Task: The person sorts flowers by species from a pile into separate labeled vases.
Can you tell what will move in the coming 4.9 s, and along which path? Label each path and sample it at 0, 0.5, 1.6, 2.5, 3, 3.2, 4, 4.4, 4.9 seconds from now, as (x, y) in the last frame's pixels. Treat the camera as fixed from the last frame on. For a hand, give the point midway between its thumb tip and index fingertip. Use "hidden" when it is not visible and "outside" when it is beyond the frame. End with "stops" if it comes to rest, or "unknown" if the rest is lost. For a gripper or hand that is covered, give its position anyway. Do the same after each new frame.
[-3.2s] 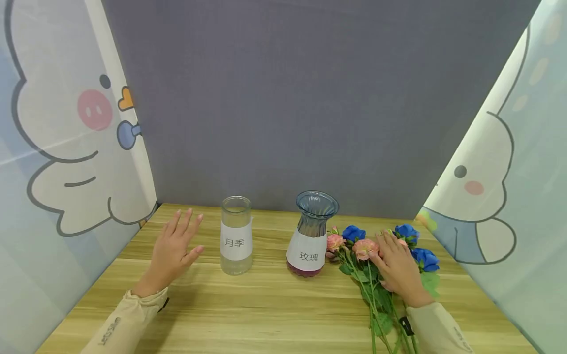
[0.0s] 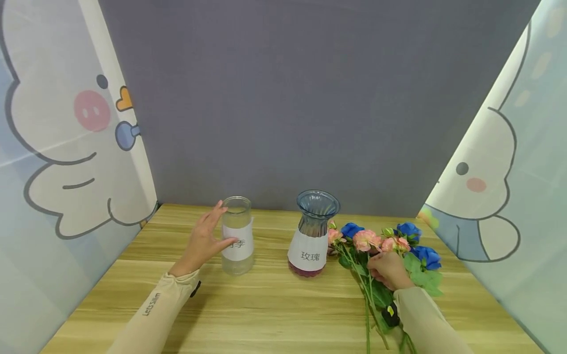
pink rose sprig: (354, 261) (355, 260) (373, 229) (407, 208) (390, 204) (381, 201) (331, 193) (310, 191) (298, 191)
right hand: (376, 274) (375, 273) (392, 246) (409, 236) (392, 230) (383, 226) (332, 215) (309, 212) (297, 209)

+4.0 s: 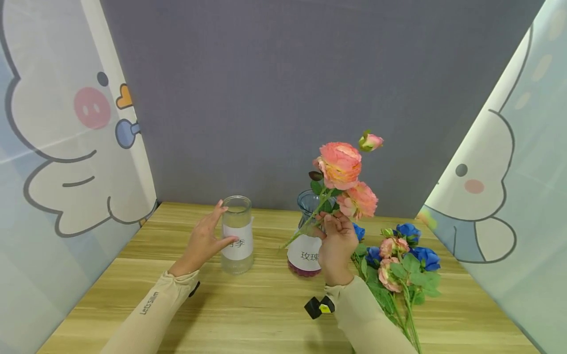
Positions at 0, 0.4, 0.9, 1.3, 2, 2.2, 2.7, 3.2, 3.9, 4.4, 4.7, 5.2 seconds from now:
pink rose sprig: (331, 194) (310, 191) (299, 191) (302, 175) (302, 139) (295, 132) (278, 132) (258, 144) (243, 170) (239, 177) (239, 177) (224, 189)
right hand: (333, 215) (310, 213) (297, 209) (299, 193) (302, 155) (300, 147) (283, 147) (266, 158) (255, 182) (252, 191) (250, 193) (247, 194)

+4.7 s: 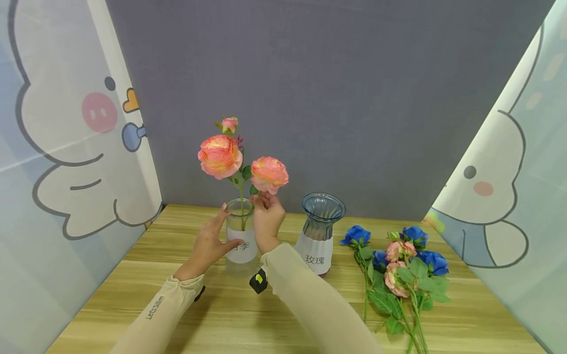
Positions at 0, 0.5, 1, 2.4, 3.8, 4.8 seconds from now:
pink rose sprig: (240, 180) (225, 191) (246, 203) stops
right hand: (252, 195) (249, 196) (254, 202) (262, 231) (412, 278) unknown

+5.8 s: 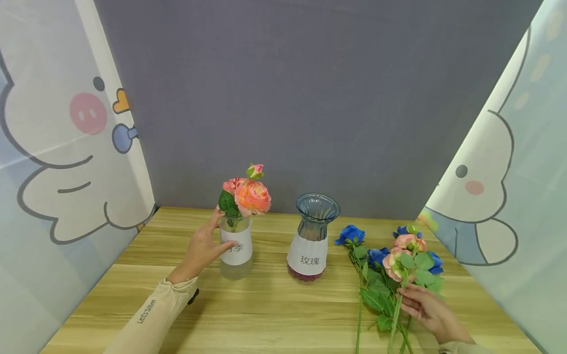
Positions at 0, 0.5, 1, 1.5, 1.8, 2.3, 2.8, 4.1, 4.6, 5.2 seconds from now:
pink rose sprig: (408, 269) (412, 258) (415, 245) (394, 231) (368, 222) (353, 206) (340, 184) (296, 159) (291, 153) (293, 149)
right hand: (401, 295) (400, 269) (401, 252) (374, 240) (347, 233) (327, 214) (313, 190) (272, 173) (270, 168) (274, 164)

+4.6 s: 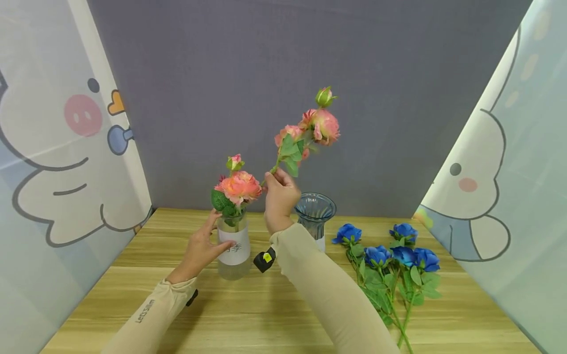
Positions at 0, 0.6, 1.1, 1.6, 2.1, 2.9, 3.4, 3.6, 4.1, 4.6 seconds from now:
pink rose sprig: (288, 152) (290, 149) (284, 158) (274, 171) (258, 179) (261, 183) (256, 183) stops
right hand: (267, 168) (271, 164) (265, 174) (252, 189) (240, 201) (244, 198) (238, 206) (239, 207) (241, 208) (248, 222)

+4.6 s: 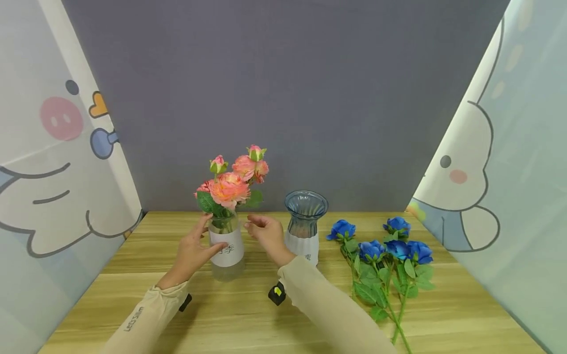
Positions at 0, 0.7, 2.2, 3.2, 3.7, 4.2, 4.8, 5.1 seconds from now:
blue rose: (351, 255) (351, 255) (351, 255) (348, 260) (351, 256) (355, 248) (362, 244) (371, 244)
left hand: (214, 233) (222, 246) (297, 230) stops
right hand: (241, 223) (276, 268) (347, 238) (347, 258) (350, 251) (357, 238) (371, 233) (381, 236)

